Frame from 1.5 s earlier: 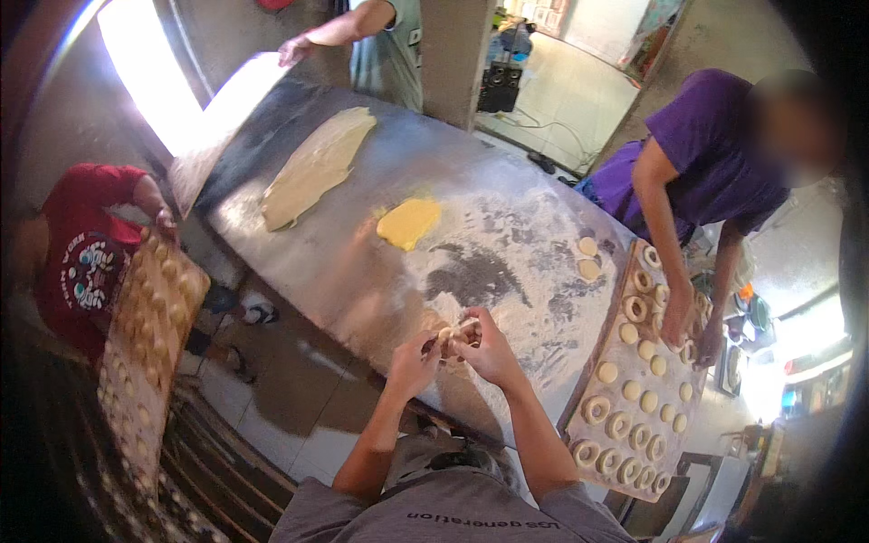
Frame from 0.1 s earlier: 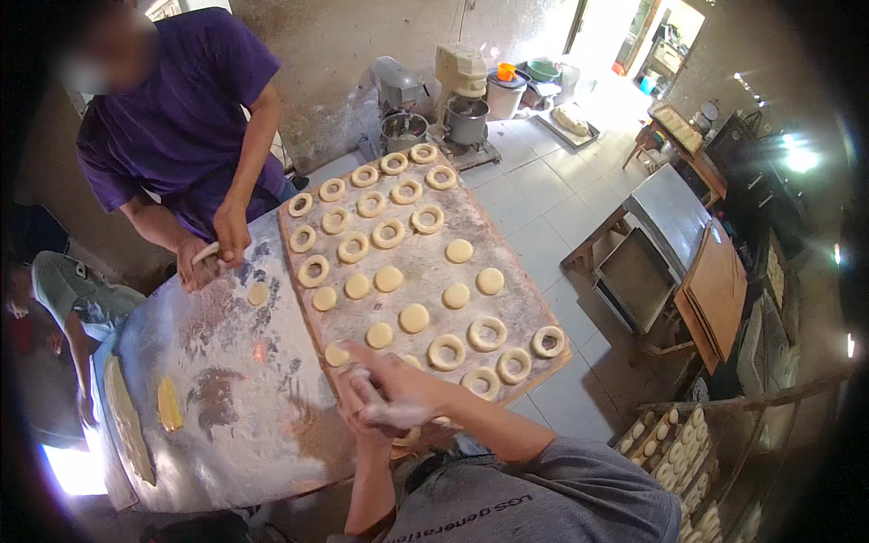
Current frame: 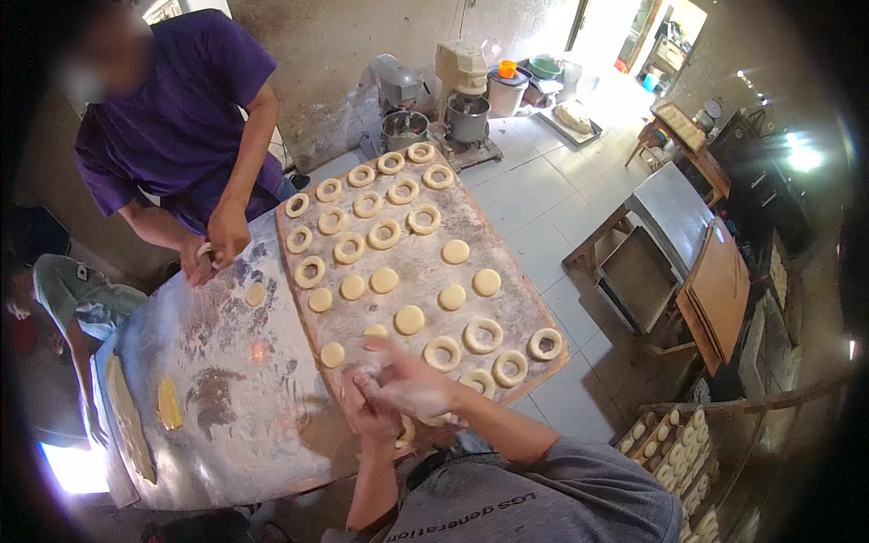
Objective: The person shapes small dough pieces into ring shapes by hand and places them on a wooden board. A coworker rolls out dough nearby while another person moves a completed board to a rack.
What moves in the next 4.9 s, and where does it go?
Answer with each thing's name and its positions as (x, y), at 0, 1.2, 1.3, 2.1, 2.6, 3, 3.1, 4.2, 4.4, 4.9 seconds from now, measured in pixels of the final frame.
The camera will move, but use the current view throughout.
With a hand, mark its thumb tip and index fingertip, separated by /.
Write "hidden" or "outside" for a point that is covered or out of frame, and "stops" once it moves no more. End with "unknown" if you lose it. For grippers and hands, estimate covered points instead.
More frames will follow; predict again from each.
dough piece: (375, 390) (518, 299) (516, 299) (521, 309) stops
dough piece: (486, 282) (486, 282) (486, 282) (271, 411) (250, 417) (250, 423) (263, 422) (465, 298) (471, 295) (457, 295)
dough piece: (409, 319) (409, 319) (409, 319) (409, 319) (409, 319) (409, 319) (409, 319) (409, 319) (409, 319) (369, 336)
dough piece: (452, 296) (452, 296) (452, 296) (259, 436) (254, 437) stops
left hand: (362, 374)/(371, 368) (516, 309)/(496, 275) (510, 305)/(488, 272) (265, 428)/(256, 423) (257, 424)/(251, 414) (247, 423)/(225, 410) (248, 427)/(234, 409) (432, 289)/(410, 273) (447, 267)/(416, 255) (437, 291)/(405, 268)
right hand: (385, 376)/(367, 340) (521, 311)/(535, 263) (519, 308)/(529, 265) (280, 402)/(273, 390) (258, 408)/(250, 389) (262, 403)/(254, 387) (270, 392)/(267, 377) (477, 265)/(447, 260) (464, 255)/(452, 249) (463, 274)/(474, 250)

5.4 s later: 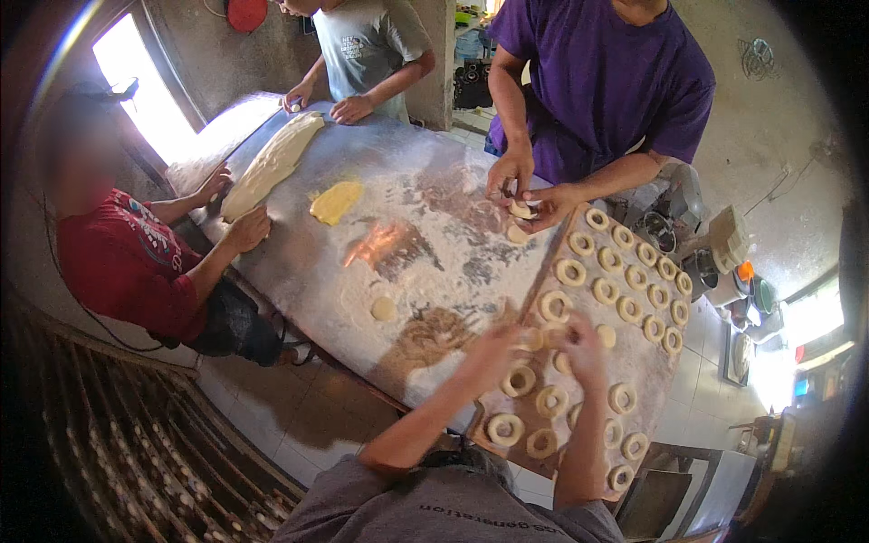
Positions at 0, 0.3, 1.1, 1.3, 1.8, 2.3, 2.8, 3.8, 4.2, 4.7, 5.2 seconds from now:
dough piece: (559, 338) (433, 292) (413, 286) (423, 301) (520, 351) (644, 399) (665, 412) (650, 409) stops
dough piece: (563, 362) (563, 362) (563, 362) (563, 362) (563, 362) (563, 362) (563, 362) (566, 356) (458, 296) (437, 283) (440, 295)
dough piece: (530, 339) (414, 320) stops
dough piece: (529, 339) (529, 339) (529, 339) (529, 339) (529, 339) (529, 339) (529, 339) (524, 342) (430, 293) (425, 288) (420, 284)
left hand: (524, 356)/(527, 335) (416, 312)/(415, 296) (411, 293)/(410, 268) (413, 301)/(414, 283) (492, 318)/(499, 316) (637, 380)/(634, 375) (669, 389)/(663, 374) (534, 344)/(522, 322) (436, 301)/(440, 284) (441, 300)/(439, 292) (440, 302)/(441, 274)
right hand: (553, 337)/(557, 320) (446, 292)/(451, 281) (423, 298)/(427, 280) (441, 306)/(444, 286) (534, 331)/(519, 304) (660, 389)/(645, 369) (682, 392)/(673, 375) (566, 364)/(572, 361) (466, 301)/(475, 289) (446, 301)/(465, 280) (461, 307)/(462, 283)

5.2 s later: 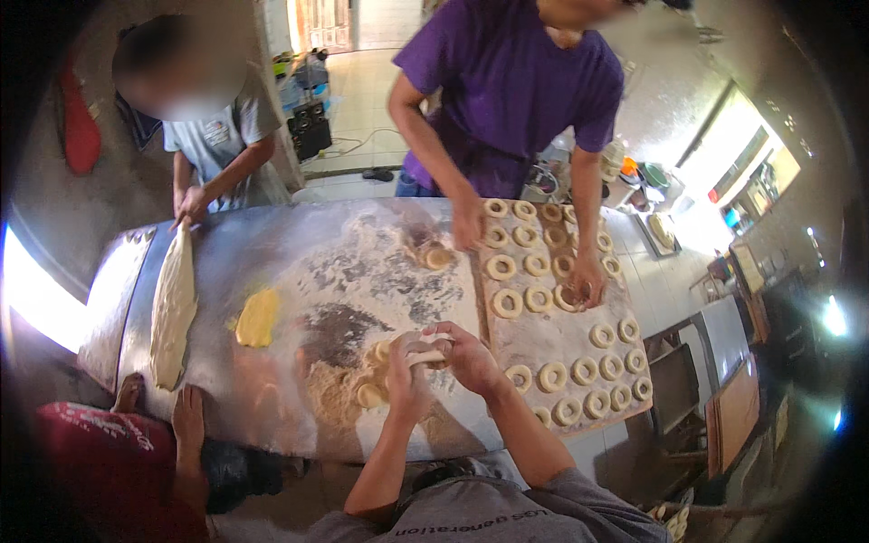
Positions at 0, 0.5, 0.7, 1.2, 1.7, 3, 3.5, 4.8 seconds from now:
dough piece: (426, 357) (490, 362) (541, 358) (600, 344) (588, 341) (577, 337) stops
dough piece: (400, 383) (400, 383) (400, 383) (400, 383) (400, 383) (402, 380) (408, 378) (565, 337)
left hand: (417, 358)/(404, 334) (474, 353)/(471, 342) (512, 342)/(510, 333) (574, 328)/(564, 316) (577, 304)/(552, 294) (402, 397)/(393, 389) (401, 377)/(387, 357) (555, 318)/(545, 309)
right hand: (441, 353)/(427, 332) (497, 354)/(480, 322) (552, 336)/(526, 319) (604, 321)/(579, 304) (591, 302)/(596, 287) (407, 388)/(406, 366) (415, 378)/(408, 354) (582, 303)/(555, 298)

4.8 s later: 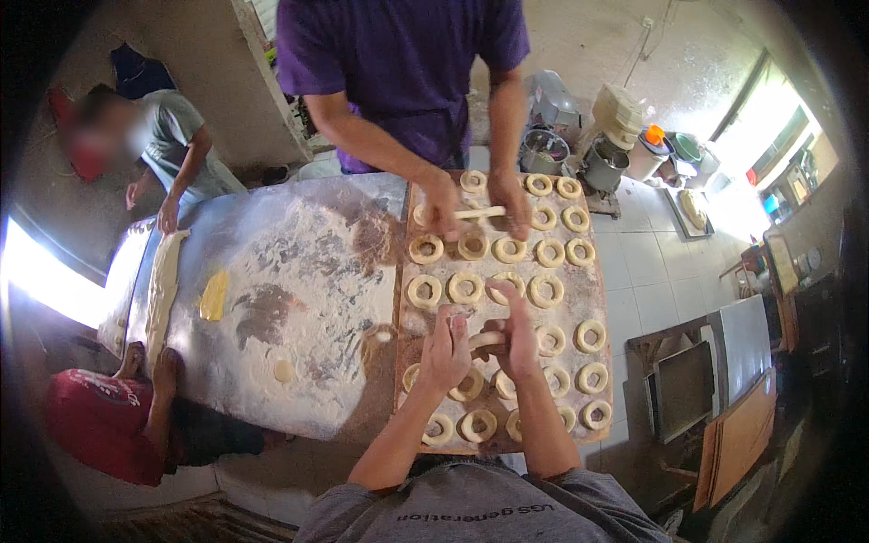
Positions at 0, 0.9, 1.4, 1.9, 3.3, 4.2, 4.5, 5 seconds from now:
dough piece: (486, 339) (466, 331) stops
dough piece: (284, 371) (285, 376) (277, 366) (306, 374) (420, 336) stops
left hand: (465, 317)/(458, 304) (290, 387)/(281, 381) (288, 372)/(282, 361) (298, 355)/(313, 348) (406, 299)/(381, 282) (392, 366)/(374, 349) (404, 369)/(389, 369) (371, 379)/(387, 378)
right hand: (504, 302)/(481, 290) (297, 366)/(303, 356) (295, 346)/(292, 327) (322, 357)/(323, 332) (429, 299)/(468, 262) (584, 365)/(598, 357) (623, 373)/(612, 390) (648, 354)/(615, 361)

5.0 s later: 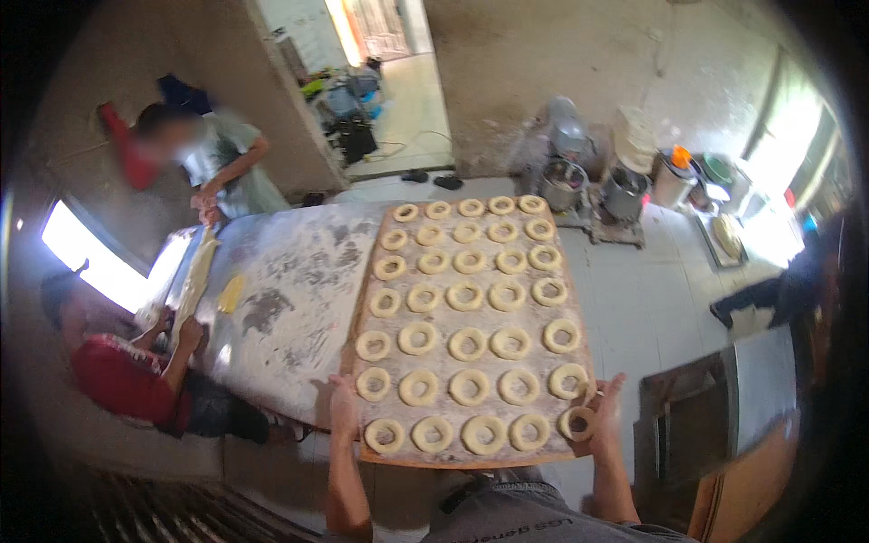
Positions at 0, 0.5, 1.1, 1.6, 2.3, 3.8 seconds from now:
wooden board of dough rings: (468, 318) (421, 367) (447, 515) (511, 486) (479, 540) outside
left hand: (329, 373)/(352, 380) (365, 503)/(379, 474) outside (606, 515)/(590, 500) (571, 538)/(559, 531) outside
right hand: (620, 374)/(588, 384) (615, 337)/(583, 343) (551, 380)/(543, 388) (551, 404)/(542, 398) (433, 477)/(434, 473) (372, 538)/outside

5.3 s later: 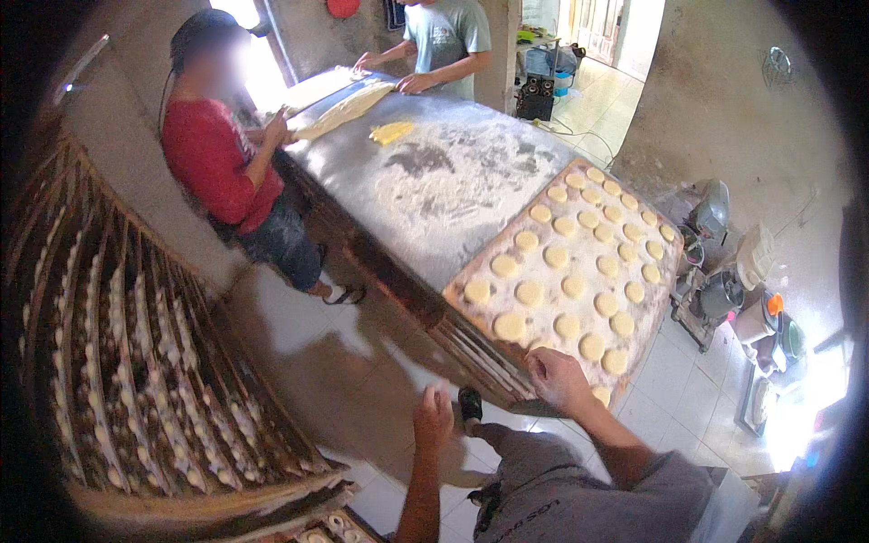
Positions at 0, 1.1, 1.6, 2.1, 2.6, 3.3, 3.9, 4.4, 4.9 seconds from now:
dough piece: (509, 326) (452, 189) (439, 181) (432, 178) (450, 213) (494, 258) (493, 281) (486, 274) (486, 274)
dough piece: (477, 291) (424, 187) stops
dough piece: hidden (539, 298) (539, 298) (539, 298) (539, 298) (539, 298) (539, 298) (528, 273) (459, 186)
dough piece: hidden (514, 268) (514, 268) (514, 268) (514, 268) (514, 268) (514, 268) (511, 258) (433, 218)
left hand: (449, 391)/(442, 383) (433, 187)/(433, 180) (439, 191)/(448, 182) (436, 187)/(453, 187) (461, 215)/(469, 217) (501, 250)/(513, 252) (481, 299)/(495, 265) (501, 266)/(507, 256) (441, 193)/(444, 188)
right hand: (523, 373)/(527, 369) (458, 196)/(465, 189) (454, 193)/(469, 183) (459, 193)/(466, 197) (457, 215)/(477, 219) (509, 272)/(518, 266) (494, 305)/(526, 303) (523, 276)/(536, 272) (464, 192)/(473, 187)

